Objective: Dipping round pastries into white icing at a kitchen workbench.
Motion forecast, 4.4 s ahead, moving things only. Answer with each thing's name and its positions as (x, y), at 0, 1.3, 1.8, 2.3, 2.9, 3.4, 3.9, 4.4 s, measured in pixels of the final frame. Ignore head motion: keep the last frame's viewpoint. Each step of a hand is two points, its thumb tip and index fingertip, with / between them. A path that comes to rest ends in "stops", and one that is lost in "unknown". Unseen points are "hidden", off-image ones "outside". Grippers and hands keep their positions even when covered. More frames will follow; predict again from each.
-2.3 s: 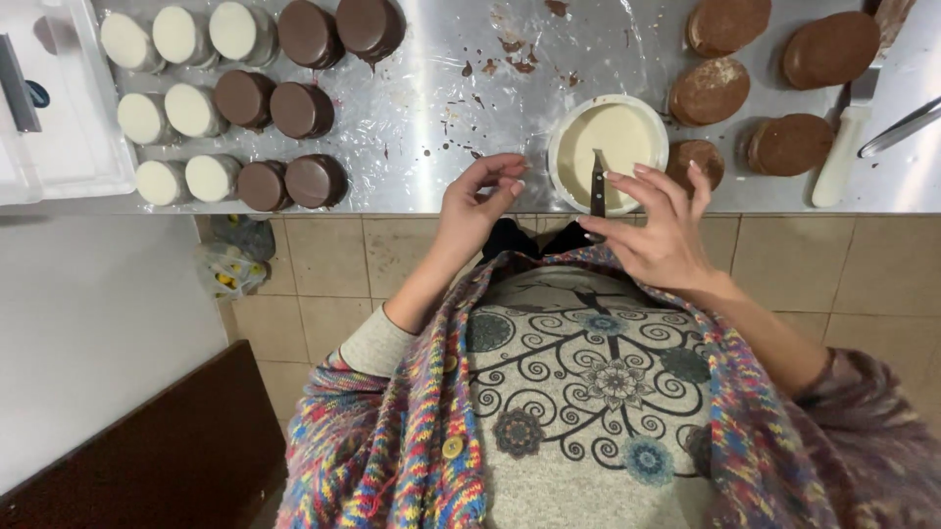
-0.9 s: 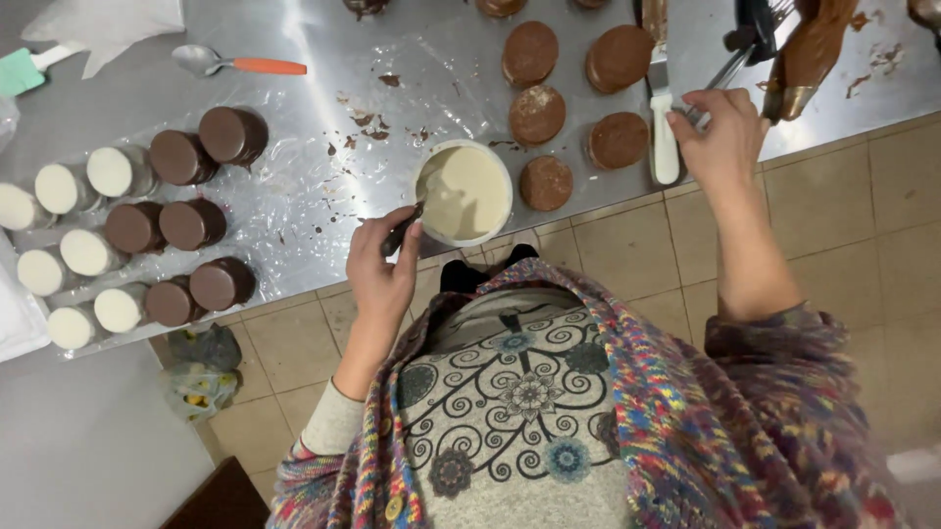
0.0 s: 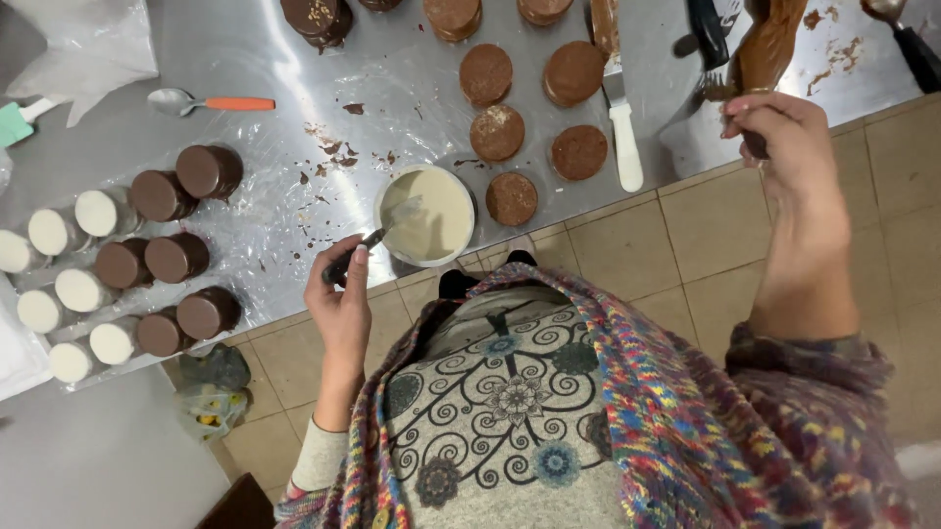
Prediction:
all-metal silver fork: (732, 106) (694, 102) stops
wooden-handled knife: hidden hidden hidden hidden (623, 143) (553, 150) stops
left hand: (362, 252)/(357, 242) (367, 259)/(360, 251) (373, 251)/(361, 243) (379, 255)/(366, 243) (377, 266)/(364, 252) stops

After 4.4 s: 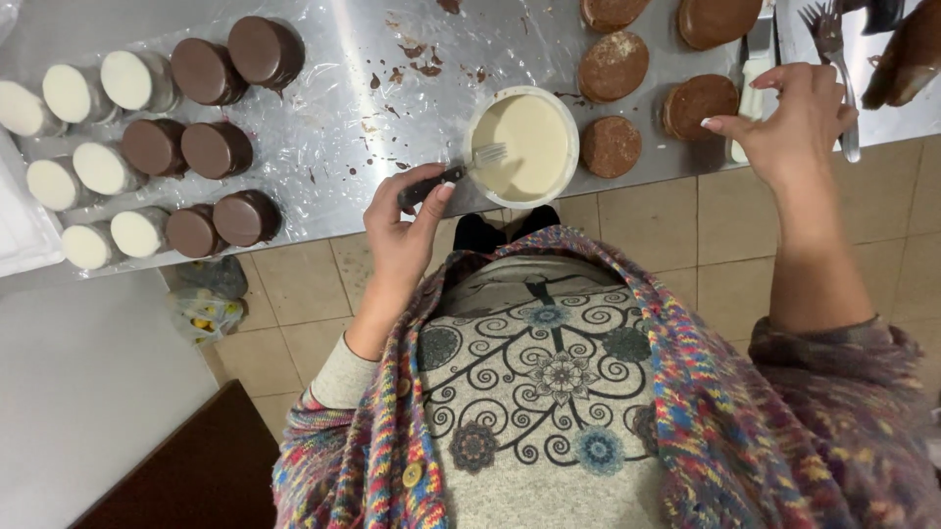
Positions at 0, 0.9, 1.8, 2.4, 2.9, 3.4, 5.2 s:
black-handled fork: (453, 175) (451, 175) (450, 176) (452, 179) (452, 185) (449, 198) (441, 183)
round sandwich pastry: (700, 107) (700, 107) (696, 107) (702, 118) (686, 117) (507, 156) (470, 171)
left hand: (448, 188)/(436, 170) (446, 188)/(434, 170) (445, 189)/(432, 171) (452, 195)/(438, 174) (467, 202)/(445, 178) (477, 200)/(453, 181) (462, 180)/(434, 165)
right hand: (713, 132)/(765, 99) (702, 129)/(760, 88) (688, 139)/(735, 74) (702, 140)/(739, 92) (696, 133)/(731, 98) (525, 171)/(549, 132) unknown

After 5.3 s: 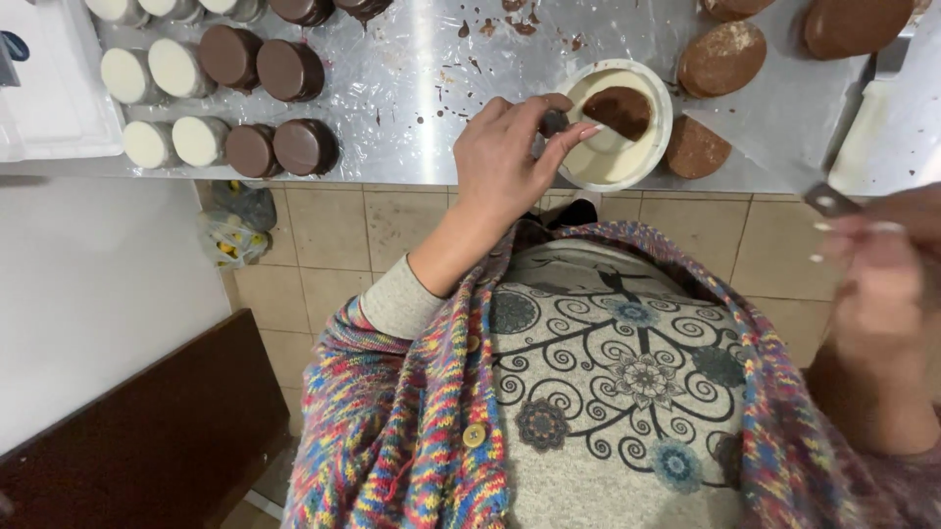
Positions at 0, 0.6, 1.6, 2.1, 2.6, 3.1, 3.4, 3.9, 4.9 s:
black-handled fork: (560, 126) (550, 125) (540, 122) (539, 123) (544, 120) (541, 114) (547, 121) (554, 112) (553, 114)
wooden-handled knife: (801, 182) (673, 171) (658, 126) (621, 180) (646, 170) (635, 157) (620, 140) (652, 120) (683, 126)
round sandwich pastry: (617, 115) (605, 111) (579, 114) (569, 143) (577, 141) (580, 114) (583, 123) (601, 116) (622, 116)
left hand: (588, 129)/(560, 105) (582, 132)/(553, 106) (571, 131)/(542, 116) (565, 128)/(541, 115) (570, 126)/(547, 107) (569, 119)/(547, 93) (567, 128)/(546, 101) (572, 117)/(550, 100) (545, 111)/(541, 101)
right hand: (826, 233)/(823, 232) (694, 199)/(697, 192) (679, 142)/(684, 129) (656, 213)/(654, 195) (681, 199)/(680, 187) (660, 190)/(661, 179) (639, 177)/(643, 163) (669, 153)/(674, 144) (703, 147)/(715, 150)

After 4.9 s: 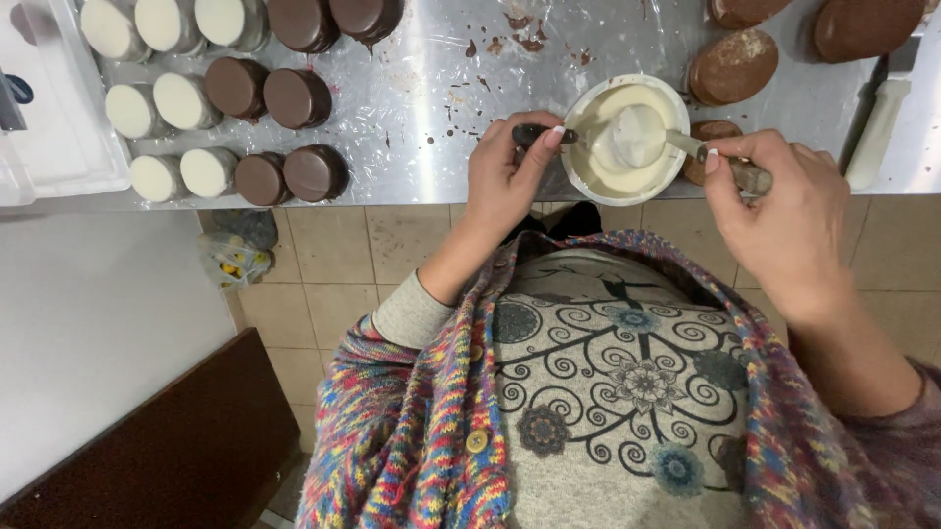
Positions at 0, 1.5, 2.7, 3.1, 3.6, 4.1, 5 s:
black-handled fork: (566, 137) (548, 144) (546, 139) stops
wooden-handled knife: (697, 150) (789, 184) (767, 221) (772, 218) (730, 182) (723, 173) (675, 208)
left hand: (559, 134)/(554, 124) (480, 145)/(510, 138) (471, 136)/(505, 133) (482, 142)/(512, 137) stops
right hand: (715, 164)/(726, 167) (825, 198)/(823, 183) (792, 255)/(824, 254) (804, 261)/(813, 244) (740, 214)/(765, 196) (735, 204)/(756, 183) (695, 238)/(709, 222)

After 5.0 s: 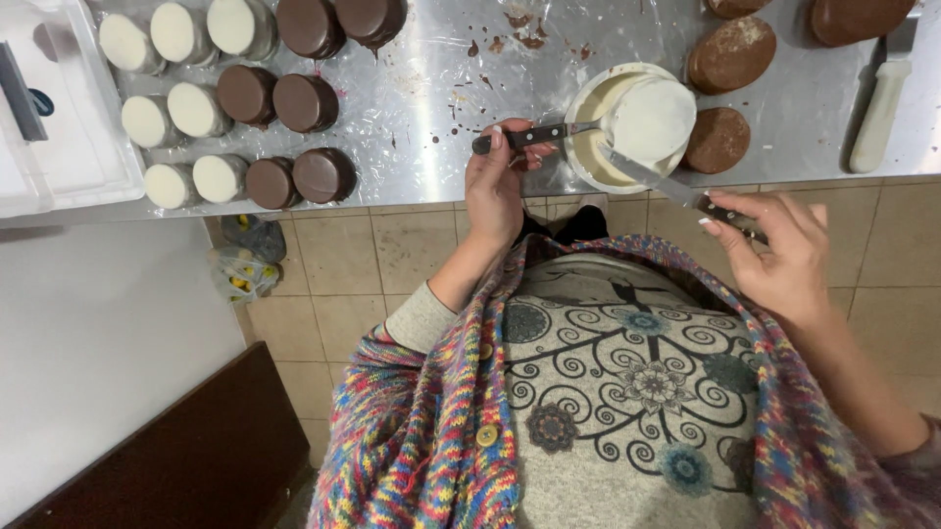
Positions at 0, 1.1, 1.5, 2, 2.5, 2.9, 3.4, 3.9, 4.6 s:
wooden-handled knife: (687, 195) (812, 183) (748, 193) (688, 196) (699, 195) (720, 190) (732, 161) (796, 172) (692, 174)
left hand: (493, 134)/(524, 126) (486, 127)/(520, 119) (488, 129)/(519, 122) (484, 131)/(519, 120) stops
right hand: (708, 225)/(722, 208) (849, 207)/(857, 185) (773, 222)/(788, 198) (709, 226)/(715, 198) (721, 225)/(722, 199) (740, 219)/(739, 197) (763, 188)/(753, 176) (830, 192)/(818, 181) (707, 204)/(705, 173)

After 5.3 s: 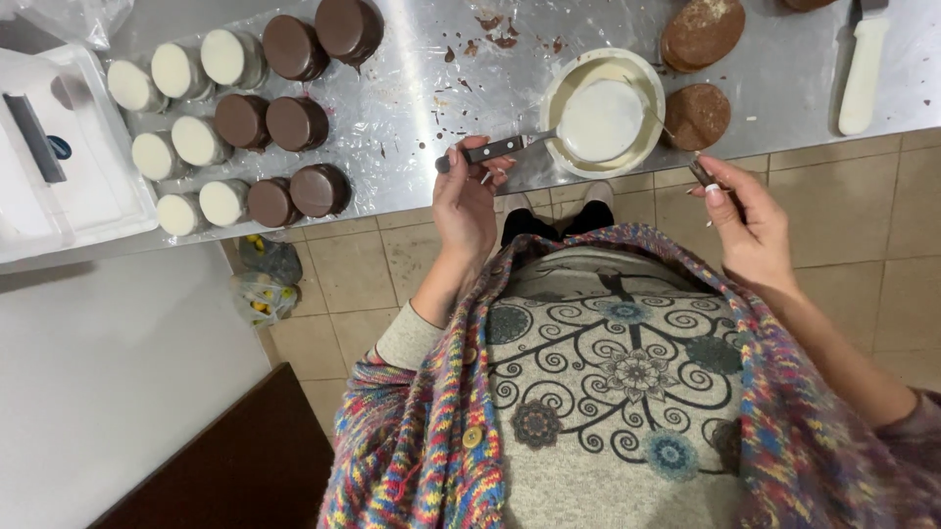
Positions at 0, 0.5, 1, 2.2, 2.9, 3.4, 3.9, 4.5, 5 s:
black-handled fork: (520, 141) (520, 141) (526, 140) (521, 141) (520, 138) (529, 146) (432, 158) (430, 133) (447, 114)
wooden-handled knife: (694, 165) (713, 151) (749, 156) (694, 145) (767, 154) (754, 122) (741, 90) (617, 160) outside
round sandwich pastry: (601, 119) (599, 118) (607, 116) (601, 116) (600, 115) (611, 116) (474, 97) (470, 74) (488, 53)
left hand: (447, 151)/(480, 142) (446, 150)/(479, 141) (452, 148)/(486, 138) (448, 151)/(481, 141) (445, 150)/(478, 141) (456, 159)/(490, 144) (387, 200)/(407, 174) (386, 171)/(407, 147) (405, 152)/(424, 128)
right hand: (710, 194)/(707, 163) (752, 166)/(737, 152) (782, 179)/(776, 159) (716, 185)/(714, 152) (810, 164)/(802, 153) unknown

